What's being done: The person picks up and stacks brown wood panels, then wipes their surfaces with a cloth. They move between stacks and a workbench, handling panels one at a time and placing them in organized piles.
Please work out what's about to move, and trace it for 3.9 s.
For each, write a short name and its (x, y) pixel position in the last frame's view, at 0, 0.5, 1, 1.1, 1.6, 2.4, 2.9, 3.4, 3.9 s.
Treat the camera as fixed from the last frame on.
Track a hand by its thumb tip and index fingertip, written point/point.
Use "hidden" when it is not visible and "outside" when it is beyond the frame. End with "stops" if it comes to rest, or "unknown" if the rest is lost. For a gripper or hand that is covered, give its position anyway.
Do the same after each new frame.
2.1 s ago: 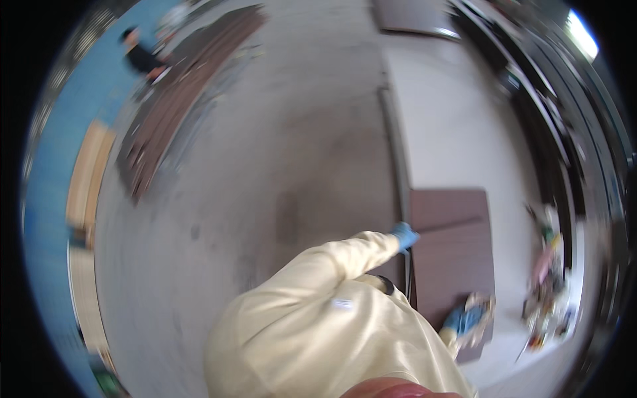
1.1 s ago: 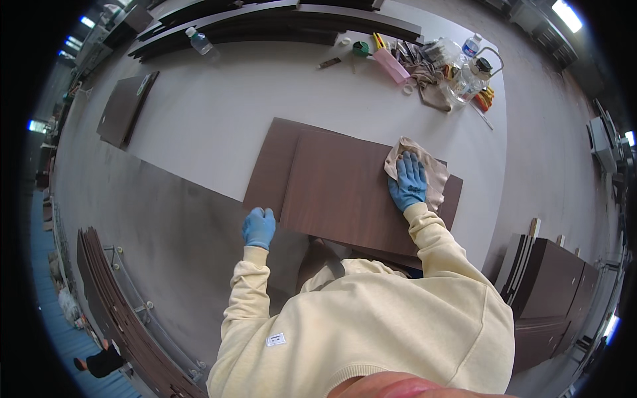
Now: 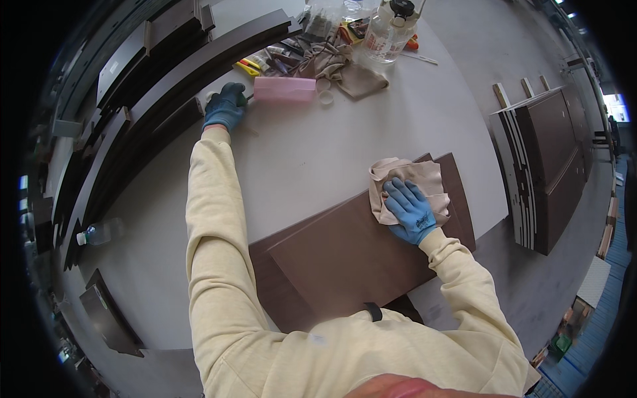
beige wiping cloth: (408, 191) (407, 193) (409, 193) (410, 192) (370, 227) (449, 200) (409, 126) (444, 113) (524, 133)
small brown wood panel with drilled holes: (350, 251) (350, 251) (350, 251) (350, 251) (350, 251) (350, 251) (365, 242) (372, 257) (361, 231)
green tape measure: (239, 99) (176, 170) (186, 300) (189, 303) (199, 317) stops
left hand: (241, 106)/(242, 87) (179, 173)/(176, 152) (186, 294)/(174, 292) (192, 298)/(180, 298) (251, 294)/(226, 300) (318, 302)/(292, 306) (321, 310)/(323, 301) (306, 328)/(318, 308) (263, 267)/(274, 247)
right hand: (392, 214)/(386, 197) (390, 213)/(387, 195) (387, 211)/(383, 191) (388, 209)/(385, 190) (365, 248)/(352, 240) (438, 219)/(437, 202) (414, 126)/(412, 120) (458, 101)/(448, 98) (553, 137)/(543, 115)

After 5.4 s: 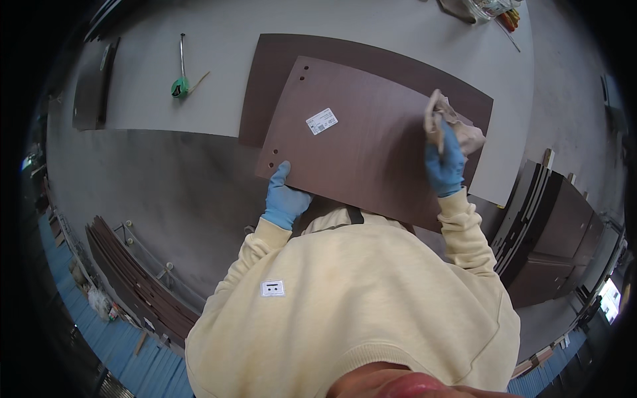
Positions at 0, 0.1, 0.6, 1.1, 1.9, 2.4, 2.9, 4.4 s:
beige wiping cloth: (451, 125) (374, 147) (309, 146) (395, 141) (463, 126) (364, 105) (309, 57) (474, 101)
small brown wood panel with drilled holes: (363, 139) (353, 130) (360, 140) (349, 140) (257, 85) (171, 77) (169, 78) (178, 76)
left hand: (287, 160)/(299, 153) (292, 165)/(305, 159) (288, 172)/(307, 161) (294, 165)/(317, 160) (206, 151)/(210, 138) (159, 127)/(164, 118) (169, 126)/(181, 120) (229, 128)/(237, 128)
right hand: (450, 149)/(452, 131) (355, 178)/(348, 153) (293, 176)/(282, 159) (370, 163)/(371, 142) (484, 112)/(485, 105) (340, 116)/(355, 97) (299, 79)/(292, 58) (454, 101)/(467, 89)

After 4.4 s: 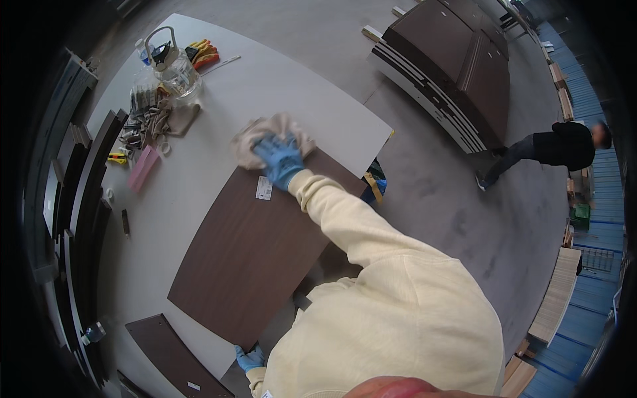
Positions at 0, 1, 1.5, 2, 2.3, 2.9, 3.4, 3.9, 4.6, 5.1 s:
beige wiping cloth: (272, 141) (348, 166) (370, 177) (347, 123) (326, 77) (309, 83) (368, 133) (335, 162) (310, 246) (278, 106)
long brown wood panel: (257, 244) (264, 249) (278, 258) (230, 229) (224, 234) (227, 213) (281, 272) (278, 261) (280, 258) (276, 250)
left hand: (234, 345)/(238, 337) (227, 344)/(230, 346) (225, 346)/(235, 347) (167, 347)/(163, 328) (159, 323)/(155, 310) (157, 334)/(160, 315) (212, 373)/(212, 359) (258, 342)/(258, 329) (253, 347)/(262, 323) (251, 346)/(264, 329)
right hand: (268, 162)/(259, 146) (347, 193)/(347, 175) (361, 179)/(366, 185) (359, 109)/(358, 111) (347, 82)/(341, 72) (345, 71)/(332, 80) (402, 115)/(388, 122) (308, 190)/(312, 164) (323, 281)/(312, 278) (291, 131)/(282, 115)

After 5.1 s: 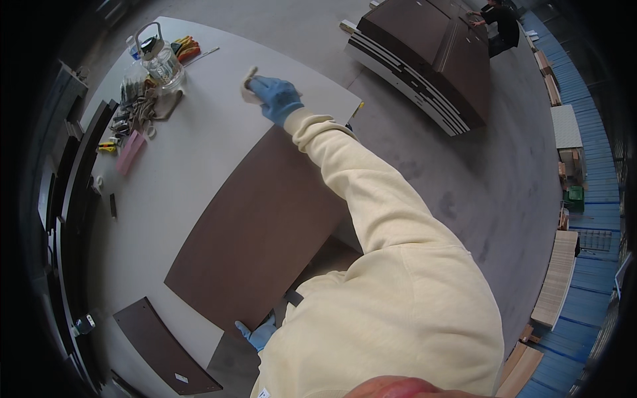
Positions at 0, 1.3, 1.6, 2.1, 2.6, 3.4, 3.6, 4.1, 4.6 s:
beige wiping cloth: (252, 86) (224, 125) stops
small brown wood panel with drilled holes: (159, 348) (167, 355) (168, 349) (167, 356) (171, 376) (463, 178) (490, 147) (513, 119) (515, 92)
long brown wood panel: (257, 229) (223, 274) (236, 316) (316, 325) (382, 301) (457, 257) (474, 247) (500, 213) (517, 180)
left hand: (234, 328)/(248, 311) (210, 380)/(221, 388) (198, 379)/(200, 371) (200, 382)/(198, 376) outside (452, 213)/(447, 205) (480, 162)/(478, 158) (511, 123)/(509, 122) (516, 97)/(515, 97)
right hand: (262, 103)/(252, 87) (273, 255)/(237, 254) (295, 311)/(278, 298) (364, 342)/(362, 330) (418, 324)/(416, 315) (469, 283)/(468, 278) (480, 274)/(480, 271) (500, 236)/(497, 236) (519, 196)/(517, 198)

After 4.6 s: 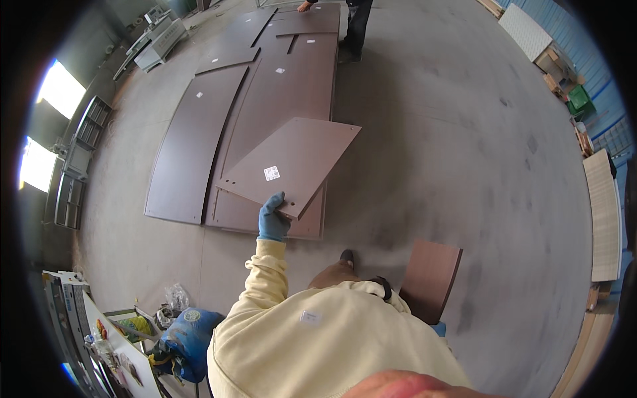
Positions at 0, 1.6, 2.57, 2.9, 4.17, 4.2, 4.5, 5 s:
small brown wood panel with drilled holes: (292, 164) (310, 68) (295, 66) stops
long brown wood panel: (430, 284) (394, 57) (345, 21) (331, 21) (304, 46) (304, 47) (301, 52) (298, 53)
left hand: (278, 197)/(280, 194) (330, 98)/(328, 100) (322, 95)/(323, 102) (325, 43)/(333, 44) (285, 51)/(292, 59) (284, 52)/(292, 60) (282, 58)/(290, 66) (280, 61)/(288, 68)
right hand: (424, 326)/(425, 325) (417, 60)/(419, 60) (363, 8)/(362, 10) (348, 0)/(346, 3) (302, 34)/(301, 35) (301, 35)/(300, 36) (298, 39)/(295, 40) (297, 40)/(296, 40)

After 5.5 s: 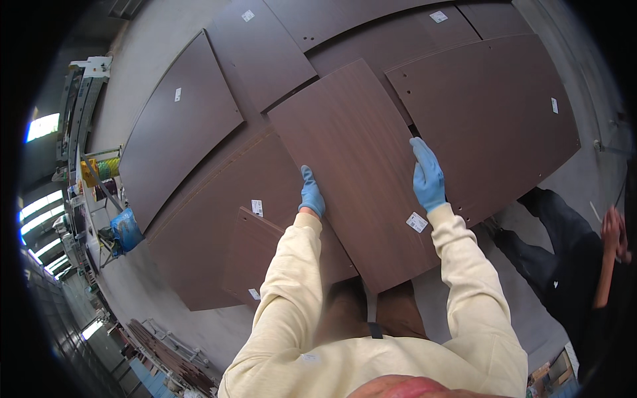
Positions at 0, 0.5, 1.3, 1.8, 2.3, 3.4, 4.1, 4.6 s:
long brown wood panel: (356, 169) (363, 174) (360, 170) (361, 170) (355, 171) (357, 165) (355, 161) (369, 177)
left hand: (303, 166)/(320, 172) (298, 163)/(315, 168) (305, 164)/(308, 175) (303, 174)/(307, 175) (281, 190)/(285, 176) (317, 192)/(290, 183) (329, 192)/(291, 184) (331, 190)/(292, 182)
right hand: (415, 160)/(414, 142) (441, 258)/(442, 259) (437, 245)/(421, 243) (436, 243)/(423, 242) (434, 243)/(427, 240) (428, 242)/(427, 240) (422, 238)/(431, 239) (418, 239)/(414, 241)

